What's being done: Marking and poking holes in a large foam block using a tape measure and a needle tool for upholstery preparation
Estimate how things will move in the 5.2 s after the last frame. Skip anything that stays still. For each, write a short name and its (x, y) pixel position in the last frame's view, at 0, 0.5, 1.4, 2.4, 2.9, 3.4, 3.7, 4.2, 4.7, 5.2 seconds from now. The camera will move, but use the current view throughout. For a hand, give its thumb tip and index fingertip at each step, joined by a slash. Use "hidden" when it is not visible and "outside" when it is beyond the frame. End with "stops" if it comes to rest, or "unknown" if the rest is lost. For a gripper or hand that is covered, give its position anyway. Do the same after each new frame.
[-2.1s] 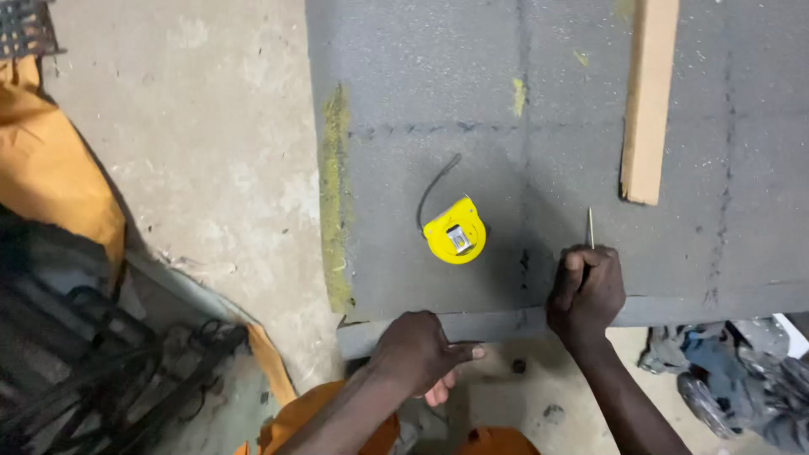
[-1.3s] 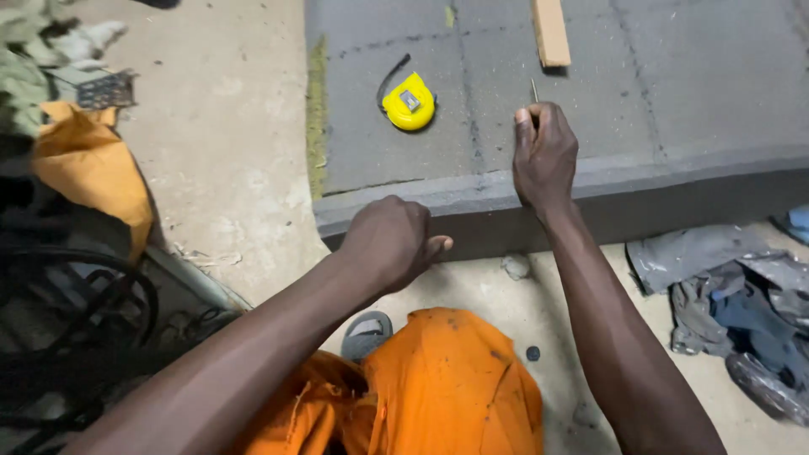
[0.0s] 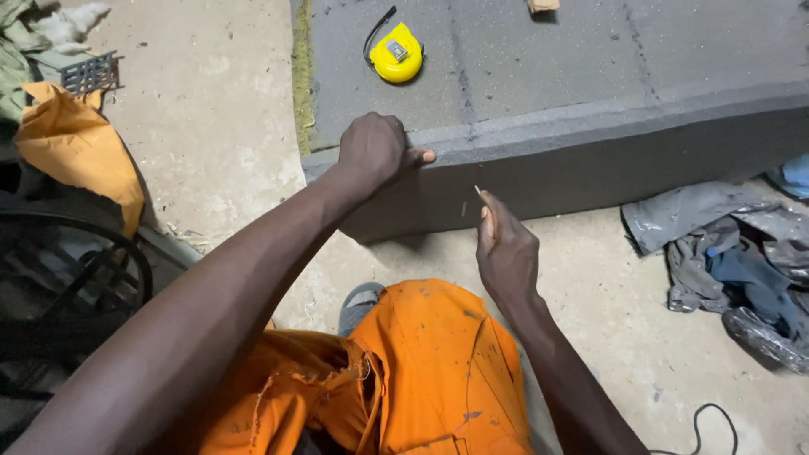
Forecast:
thin needle tool: (484, 205) (484, 174) (479, 205) (476, 196) (471, 211) (468, 216) (466, 205) (467, 210) stops
left hand: (426, 153)/(393, 151) (428, 156)/(394, 150) (426, 153)/(389, 145) (411, 145)/(385, 153) (415, 162)/(380, 160) (419, 162)/(383, 161) stops
right hand: (486, 213)/(481, 194) (488, 187)/(479, 169) (479, 219)/(476, 194) (479, 216)/(476, 190) (472, 231)/(469, 206) (470, 235)/(465, 213) (466, 222)/(463, 197) (467, 220)/(463, 198) (470, 224)/(466, 203) (470, 224)/(468, 203)

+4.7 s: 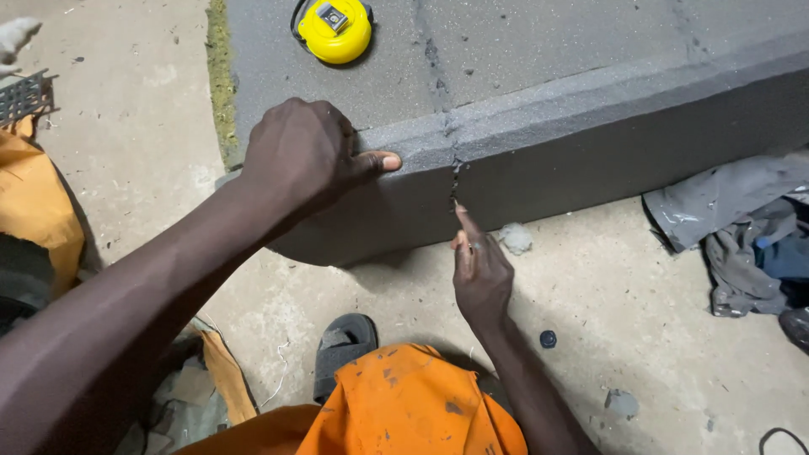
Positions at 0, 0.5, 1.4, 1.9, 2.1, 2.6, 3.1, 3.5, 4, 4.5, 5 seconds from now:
thin needle tool: (461, 219) (461, 219) (457, 266) (450, 251) (450, 251) (452, 242) (458, 229) (491, 174) (462, 197) (458, 211) (455, 237)
left hand: (384, 163)/(340, 172) (389, 159)/(343, 174) (390, 160)/(343, 175) (388, 158)/(340, 174) (388, 162)/(339, 175) (403, 158)/(324, 165) (404, 160)/(326, 168) (394, 168)/(346, 167) (391, 164)/(348, 158) (389, 162)/(346, 166) (398, 164)/(324, 170)
right hand: (465, 234)/(458, 209) (465, 235)/(459, 208) (459, 277)/(455, 263) (451, 259)/(443, 257) (452, 260)/(444, 257) (456, 246)/(447, 245) (463, 236)/(450, 234) (501, 201)/(484, 178) (474, 229)/(462, 205) (461, 229)/(457, 203) (456, 251)/(455, 228)

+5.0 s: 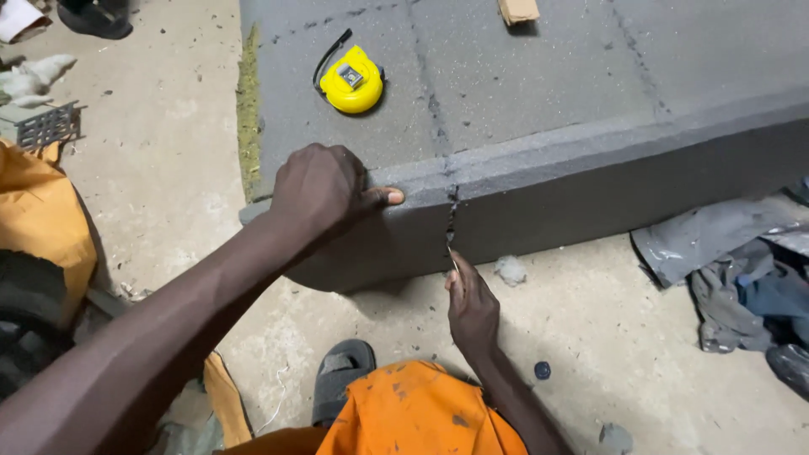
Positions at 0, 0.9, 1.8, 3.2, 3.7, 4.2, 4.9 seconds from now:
thin needle tool: (455, 265) (542, 376) (639, 48) (723, 223) (714, 257) (689, 110) (697, 148)
left hand: (405, 197)/(338, 201) (346, 168)/(339, 175) (503, 129)/(473, 145) (474, 134)/(446, 145) (506, 103)/(477, 127) (602, 89)/(560, 116) (595, 87)/(560, 112)
right hand: (455, 278)/(455, 257) (554, 387)/(547, 364) (645, 63)/(649, 40) (743, 240)/(713, 219) (734, 272)/(702, 253) (702, 113)/(691, 100) (714, 157)/(692, 152)

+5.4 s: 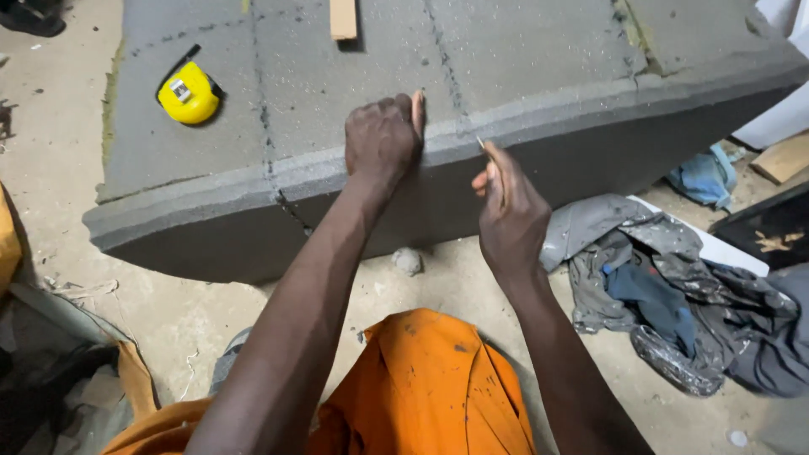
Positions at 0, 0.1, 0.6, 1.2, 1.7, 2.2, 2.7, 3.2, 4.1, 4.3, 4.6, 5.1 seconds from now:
thin needle tool: (487, 153) (481, 150) (479, 155) (479, 191) (470, 210) (474, 194) (468, 226) (467, 216) (459, 230) (458, 254) (460, 224) (459, 258)
left hand: (422, 103)/(405, 119) (421, 109)/(405, 121) (423, 94)/(403, 117) (420, 96)/(395, 129) (413, 98)/(394, 128) (409, 98)/(393, 123) (410, 96)/(395, 122) (409, 99)/(393, 123) (410, 97)/(391, 121) (405, 95)/(389, 124) (407, 96)/(395, 122) (406, 96)/(393, 117)
right hand: (495, 169)/(482, 144) (490, 171)/(477, 148) (486, 176)/(479, 151) (486, 209)/(481, 184) (477, 230)/(472, 208) (475, 207)/(474, 186) (470, 239)/(468, 220) (471, 229)/(468, 208) (459, 244)/(459, 223) (460, 266)/(456, 248) (461, 235)/(461, 216) (458, 266)/(457, 249)

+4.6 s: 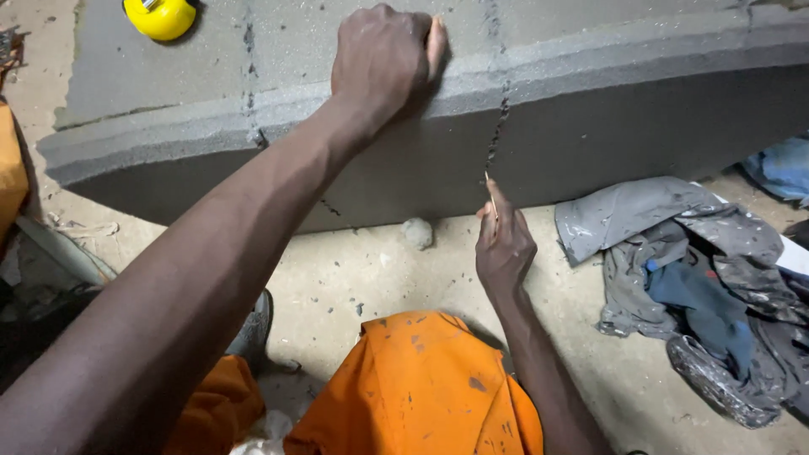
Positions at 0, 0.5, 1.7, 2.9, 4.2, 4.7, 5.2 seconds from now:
thin needle tool: (490, 193) (484, 234) (477, 214) (505, 153) (580, 197) hidden hidden
bundle of stained grey and blue rags: (680, 288) (680, 288) (680, 288) (680, 288) (724, 301) (735, 327) (757, 386)
left hand: (441, 21)/(423, 58) (440, 22)/(422, 52) (437, 23)/(419, 65) (443, 25)/(424, 59) (409, 42)/(395, 64) (409, 15)/(384, 60) (419, 36)/(380, 82)
right hand: (490, 207)/(492, 184) (481, 243)/(481, 224) (475, 225)/(475, 214) (512, 173)/(506, 152) (588, 205)/(588, 194) (644, 300)/(636, 264) (657, 408)/(652, 430)

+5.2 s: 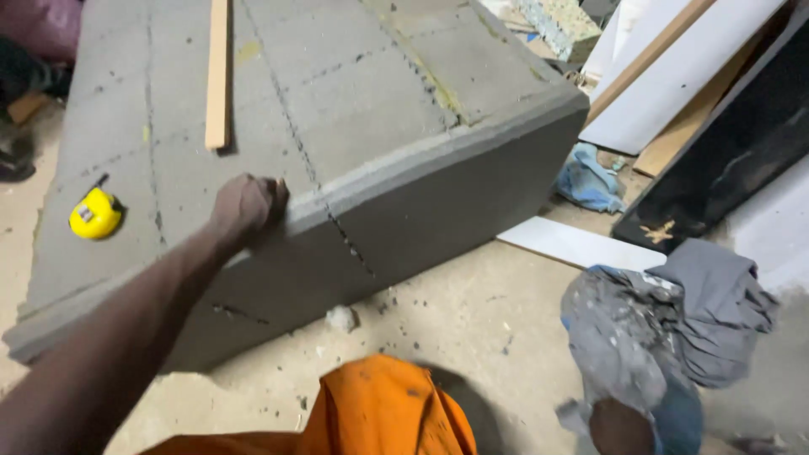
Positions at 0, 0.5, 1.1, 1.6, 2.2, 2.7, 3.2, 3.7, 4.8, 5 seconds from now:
thin needle tool: hidden hidden (491, 172) (473, 122) (479, 161) (482, 181) (477, 210) (474, 200) (475, 258) (472, 257)
bundle of stained grey and blue rags: (628, 354) (620, 321) stops
left hand: (286, 180)/(267, 214) (305, 186)/(293, 207) (393, 146)/(380, 163) (386, 138)/(377, 157) (386, 132)/(376, 152) (386, 132)/(378, 160) (382, 134)/(363, 160) (379, 135)/(371, 162) (384, 133)/(372, 161) (384, 132)/(365, 158)
right hand: (597, 407)/(601, 430) (589, 363)/(593, 355) (497, 184)/(489, 167) (474, 124)/(472, 117) (485, 175)/(483, 159) (487, 193)/(484, 176) (479, 220)/(475, 204) (481, 217)/(477, 196) (479, 258)/(472, 258) (475, 258)/(471, 258)

